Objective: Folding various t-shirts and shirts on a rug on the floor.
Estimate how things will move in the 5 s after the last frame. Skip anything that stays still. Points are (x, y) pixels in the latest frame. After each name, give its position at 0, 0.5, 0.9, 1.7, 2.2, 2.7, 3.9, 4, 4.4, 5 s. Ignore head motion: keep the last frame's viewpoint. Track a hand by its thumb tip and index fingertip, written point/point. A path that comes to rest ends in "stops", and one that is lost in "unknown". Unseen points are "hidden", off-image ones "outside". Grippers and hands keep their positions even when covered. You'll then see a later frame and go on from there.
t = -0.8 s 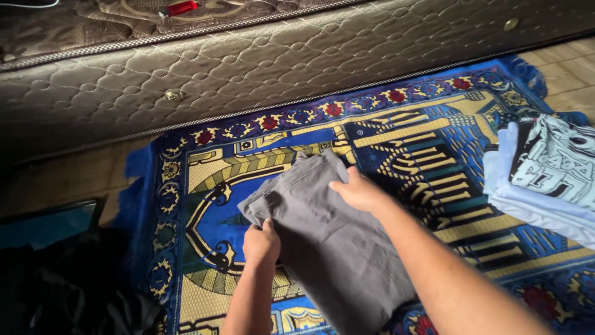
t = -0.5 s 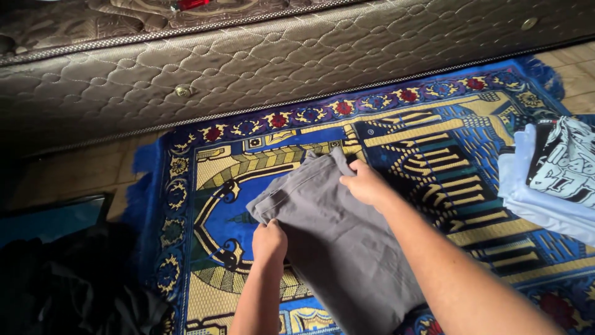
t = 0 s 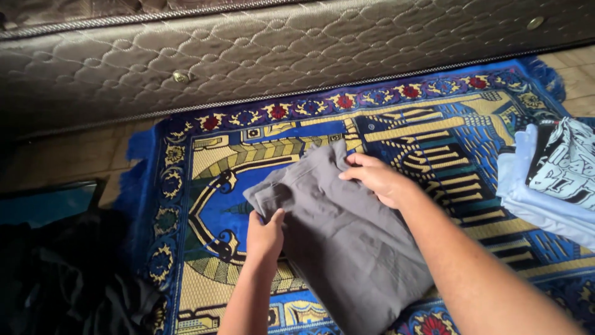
folded gray t-shirt: (339, 234) (330, 217) (320, 199) (304, 209) stops
left hand: (280, 212)/(271, 209) (262, 185)/(262, 172) (255, 169)/(238, 150) (276, 251)/(255, 228) (268, 264)/(246, 240) (267, 263)/(247, 239) (285, 188)/(259, 170) (312, 189)/(291, 167) (351, 184)/(338, 160) (283, 164)/(263, 146)
right hand: (343, 176)/(341, 167) (354, 160)/(346, 146) (360, 145)/(371, 121) (351, 223)/(365, 195) (355, 241)/(373, 211) stops

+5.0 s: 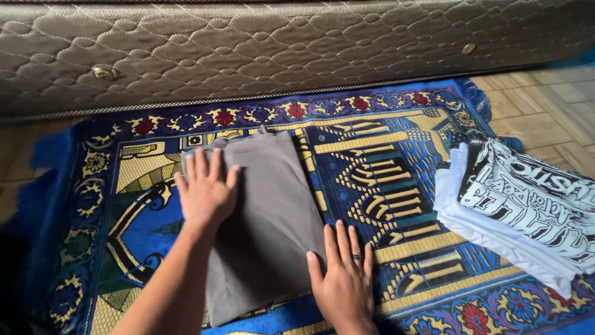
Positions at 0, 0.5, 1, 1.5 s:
left hand: (236, 169)/(213, 148) (269, 179)/(254, 154) (300, 171)/(287, 148) (267, 199)/(249, 171)

